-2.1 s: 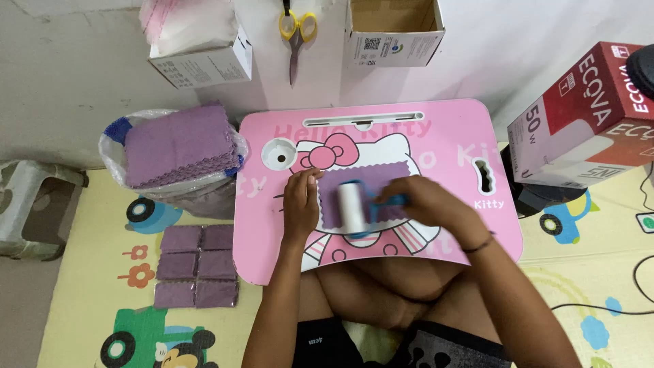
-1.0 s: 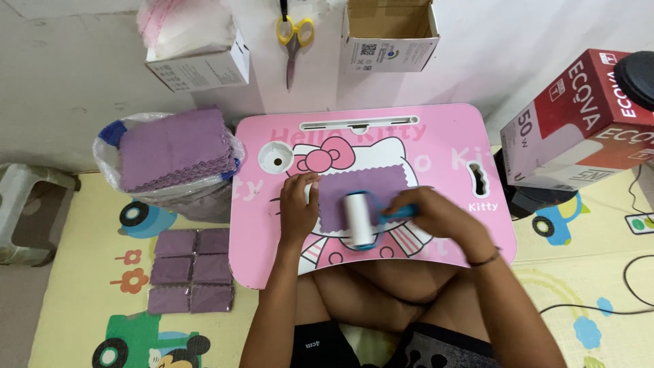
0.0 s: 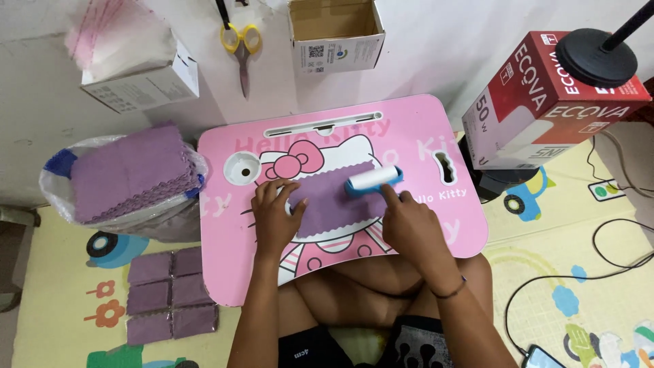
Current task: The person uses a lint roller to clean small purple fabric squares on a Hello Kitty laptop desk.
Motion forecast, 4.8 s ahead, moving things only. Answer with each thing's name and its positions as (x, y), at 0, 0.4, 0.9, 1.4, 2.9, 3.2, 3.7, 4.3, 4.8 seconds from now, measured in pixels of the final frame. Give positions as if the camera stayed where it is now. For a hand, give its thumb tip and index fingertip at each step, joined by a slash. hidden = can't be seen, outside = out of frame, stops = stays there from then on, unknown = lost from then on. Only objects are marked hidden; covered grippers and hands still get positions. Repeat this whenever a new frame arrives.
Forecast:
blue-handled lint roller: (377, 185) (384, 198) (389, 208) (374, 179) (331, 179) (392, 163) (331, 196) (305, 206) (397, 186)
left hand: (306, 200)/(301, 186) (303, 198)/(301, 187) (301, 198)/(300, 187) (298, 199)/(299, 188) (285, 198)/(290, 187) (288, 198)/(292, 189) (275, 191)/(287, 183) (269, 186)/(279, 180) (276, 187)/(284, 181)
right hand: (393, 215)/(384, 190) (405, 221)/(390, 203) (411, 230)/(401, 213) (395, 202)/(382, 181) (365, 170)/(339, 165) (433, 157)/(403, 151) (373, 189)/(341, 188) (347, 199)/(316, 201) (436, 177)/(408, 178)

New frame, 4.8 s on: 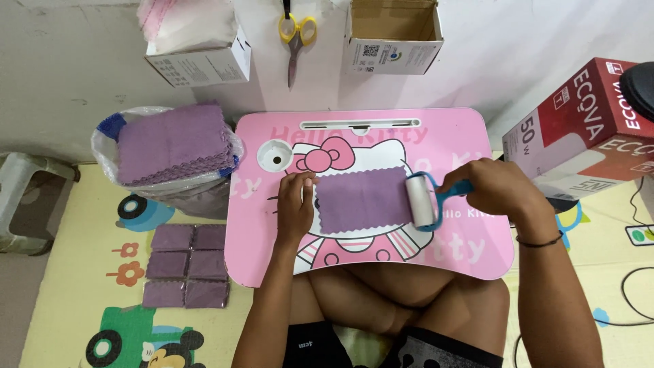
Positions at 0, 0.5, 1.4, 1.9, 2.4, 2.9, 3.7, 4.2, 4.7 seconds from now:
blue-handled lint roller: (431, 198) (342, 216) (446, 205) (386, 179) (354, 184) (438, 185) (376, 209) (423, 207) (345, 218)
left hand: (309, 182)/(317, 176) (306, 181)/(318, 180) (322, 195)/(322, 178) (322, 194)/(319, 175) (316, 195)/(320, 176) (318, 196)/(322, 178) (309, 183)/(321, 180) stops
right hand: (475, 194)/(445, 191) (387, 221)/(356, 212) (500, 208)/(463, 201) (419, 170)/(395, 164) (391, 179)/(366, 178) (481, 181)/(456, 178) (424, 215)/(394, 206) (473, 210)/(439, 198) (377, 228)/(359, 216)

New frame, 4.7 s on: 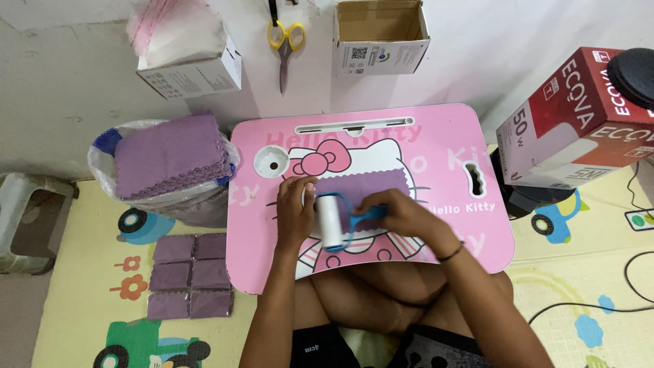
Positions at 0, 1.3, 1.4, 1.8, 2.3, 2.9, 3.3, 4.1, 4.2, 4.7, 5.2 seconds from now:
blue-handled lint roller: (341, 220) (349, 185) (372, 182) (449, 153) (411, 153) (413, 153) (413, 154) (416, 154) (416, 154) (399, 183) (410, 205)
purple fabric square with grey back: (361, 198) (366, 204) (365, 204) (364, 203) (358, 202) (328, 183) (343, 214) (364, 197) stops
left hand: (309, 186)/(319, 180) (318, 193)/(318, 178) (321, 196)/(321, 178) (317, 200)/(321, 178) (318, 190)/(315, 186) (333, 148)/(327, 141) (347, 198)/(351, 192) (344, 201)/(344, 185) (339, 204)/(337, 186) (334, 201)/(332, 179) (326, 197)/(322, 178)
right hand: (373, 228)/(355, 217) (393, 185)/(363, 183) (417, 183)/(387, 179) (481, 181)/(466, 153) (409, 183)/(416, 159) (412, 185)/(417, 159) (414, 185)/(418, 158) (421, 182)/(426, 155) (423, 180)/(426, 155) (409, 216)/(405, 188) (421, 237)/(416, 211)

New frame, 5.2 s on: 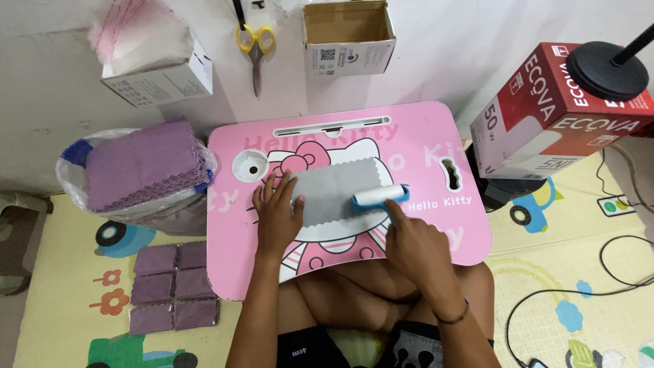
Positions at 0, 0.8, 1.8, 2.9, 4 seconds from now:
blue-handled lint roller: (382, 200) (382, 190) (311, 178) (378, 159) (384, 165)
left hand: (302, 197)/(298, 179) (297, 196)/(291, 177) (273, 190)/(268, 169) (278, 188)/(281, 175) (286, 196)/(291, 186)
right hand: (394, 230)/(389, 206) (398, 213)/(394, 192) (333, 174)/(320, 169) (399, 152)/(388, 145) (411, 165)/(396, 155)

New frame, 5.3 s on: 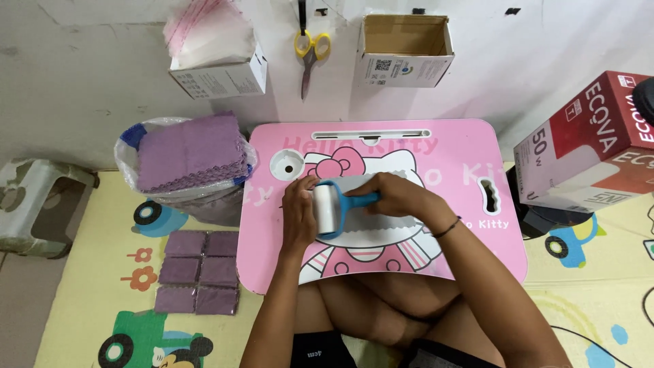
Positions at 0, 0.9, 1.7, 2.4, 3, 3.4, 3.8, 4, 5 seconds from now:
blue-handled lint roller: (337, 206) (386, 216) (421, 219) (352, 187) (407, 185) (450, 162) (445, 163) stops
left hand: (302, 190)/(319, 180) (308, 190)/(324, 183) (330, 198)/(326, 181) (320, 190)/(318, 175) (326, 197)/(325, 181) (322, 192)/(320, 188) (323, 194)/(324, 195) (324, 193)/(324, 196) (372, 193)/(357, 194)
right hand: (370, 211)/(349, 197) (402, 208)/(407, 205) (444, 216)/(443, 219) (364, 174)/(372, 177) (427, 178)/(430, 184) (460, 172)/(459, 185) (455, 172)/(475, 165) (445, 173)/(465, 155) (385, 192)/(390, 188)

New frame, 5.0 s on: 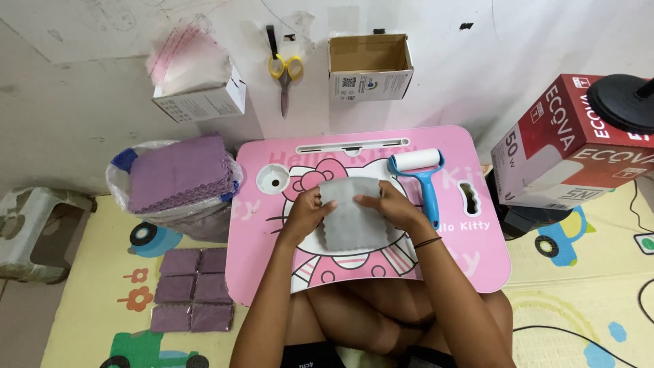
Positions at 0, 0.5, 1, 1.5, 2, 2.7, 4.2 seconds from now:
left hand: (343, 201)/(328, 202) (326, 201)/(322, 194) (322, 205)/(323, 199) (313, 211)/(326, 209) (311, 208)/(317, 196) (312, 208)/(321, 198) (321, 202)/(325, 204)
right hand: (357, 200)/(364, 195) (365, 205)/(359, 194) (369, 206)/(361, 198) (373, 211)/(364, 210) (374, 204)/(361, 202) (361, 198)/(357, 190) (359, 202)/(361, 202)

